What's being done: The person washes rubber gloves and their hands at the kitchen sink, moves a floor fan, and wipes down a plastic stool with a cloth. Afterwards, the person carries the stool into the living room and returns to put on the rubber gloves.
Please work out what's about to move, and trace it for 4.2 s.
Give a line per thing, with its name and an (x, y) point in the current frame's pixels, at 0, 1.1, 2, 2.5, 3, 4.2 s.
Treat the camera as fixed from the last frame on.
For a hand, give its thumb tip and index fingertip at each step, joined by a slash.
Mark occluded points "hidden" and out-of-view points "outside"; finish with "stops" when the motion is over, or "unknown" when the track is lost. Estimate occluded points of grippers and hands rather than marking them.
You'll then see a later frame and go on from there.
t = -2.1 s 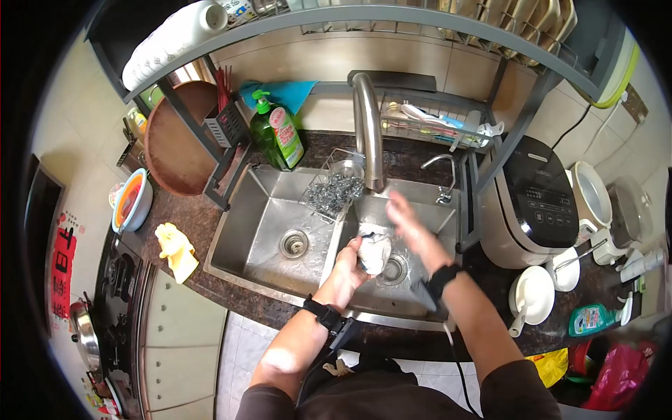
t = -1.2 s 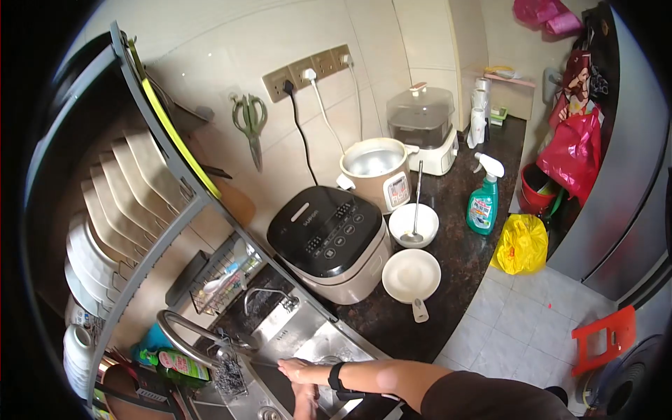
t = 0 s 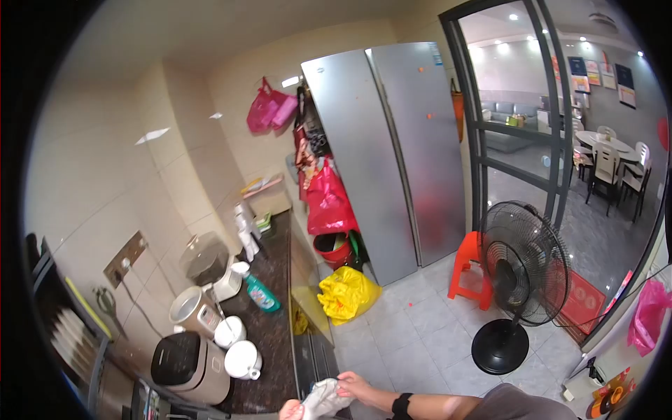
white cloth with dark trim: (324, 399) (419, 268) (441, 266) (512, 409) hidden hidden
left hand: (302, 411)/(306, 408) (416, 254)/(422, 253) (453, 282)/(459, 280) (451, 333)/(457, 331) unknown
right hand: (337, 378)/(336, 376) (432, 265)/(429, 273) (451, 274)/(446, 271) (528, 382)/(533, 371) unknown

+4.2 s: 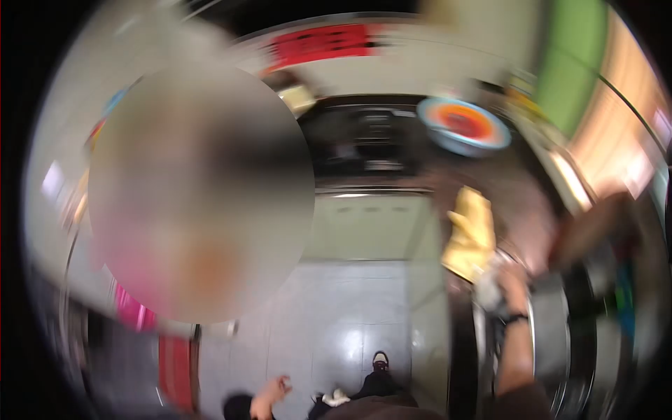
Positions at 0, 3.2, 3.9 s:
black pedestal fan: hidden (171, 417) (169, 386)
left hand: (294, 385)/(291, 376) outside outside
right hand: (507, 269)/(505, 268) (196, 396)/(198, 391) (208, 372)/(210, 365)

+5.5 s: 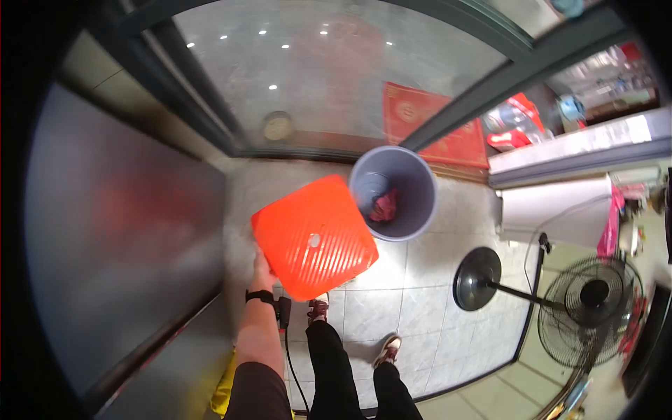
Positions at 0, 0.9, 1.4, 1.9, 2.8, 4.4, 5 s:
orange-red plastic stool: (313, 243) (294, 306) (299, 252) (314, 276) (393, 382) hidden outside
pink cloth: (383, 207) (383, 207) (383, 207) (391, 228) (434, 358) hidden hidden

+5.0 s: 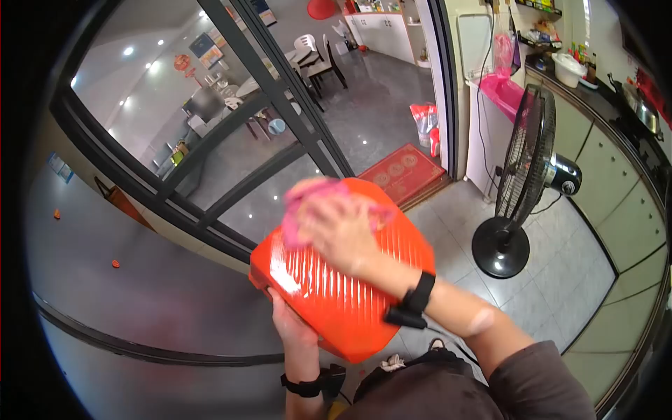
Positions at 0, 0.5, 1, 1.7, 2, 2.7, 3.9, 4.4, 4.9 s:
orange-red plastic stool: (344, 275) (325, 272) (342, 260) (374, 273) (399, 280) (391, 142) (331, 73) (334, 57) (335, 46)
pink cloth: (320, 208) (416, 259) (452, 243) (422, 277) (394, 219) (457, 230) (377, 66) hidden hidden
left hand: (272, 285)/(289, 265) (270, 278)/(286, 260) (282, 267)/(302, 248) (339, 257)/(357, 247) (378, 249)/(393, 245) (377, 116)/(393, 114) (314, 77)/(319, 74) unknown
right hand: (317, 242)/(307, 221) (404, 250)/(402, 249) (454, 234)/(449, 228) (419, 287)/(418, 273) (404, 220)/(401, 209) (463, 204)/(457, 210) (389, 64)/(389, 68) unknown

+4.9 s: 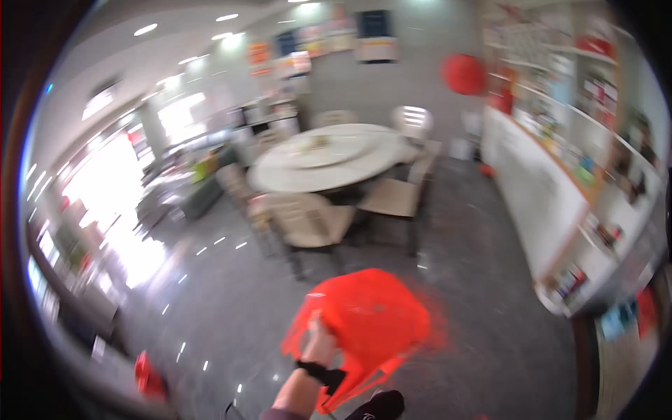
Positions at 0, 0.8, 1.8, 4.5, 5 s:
orange-red plastic stool: (362, 323) hidden (468, 132) hidden hidden

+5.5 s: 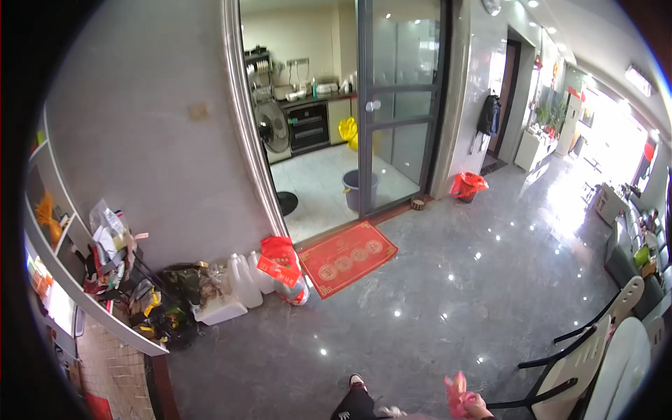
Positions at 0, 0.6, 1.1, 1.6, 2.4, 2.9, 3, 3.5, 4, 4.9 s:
pink cloth: (458, 394) (430, 299) (358, 170) (319, 135) (315, 108) (312, 99) (311, 98) (309, 88) (296, 90) (256, 105)
left hand: (272, 419)/outside (309, 230)/(308, 232) (307, 219)/(307, 223) (294, 138)/(296, 141) (297, 105)/(300, 106) (312, 92)/(315, 93) (316, 91)/(318, 92) (314, 84)/(315, 84) (295, 99)/(291, 99) (255, 103)/(256, 105)
right hand: (462, 402)/(468, 396) (423, 293)/(426, 297) (358, 169)/(359, 171) (320, 132)/(318, 133) (317, 107)/(315, 108) (315, 101)/(314, 102) (315, 99)/(314, 100) (311, 91)/(309, 92) (296, 90)/(294, 89) (255, 106)/(253, 107)

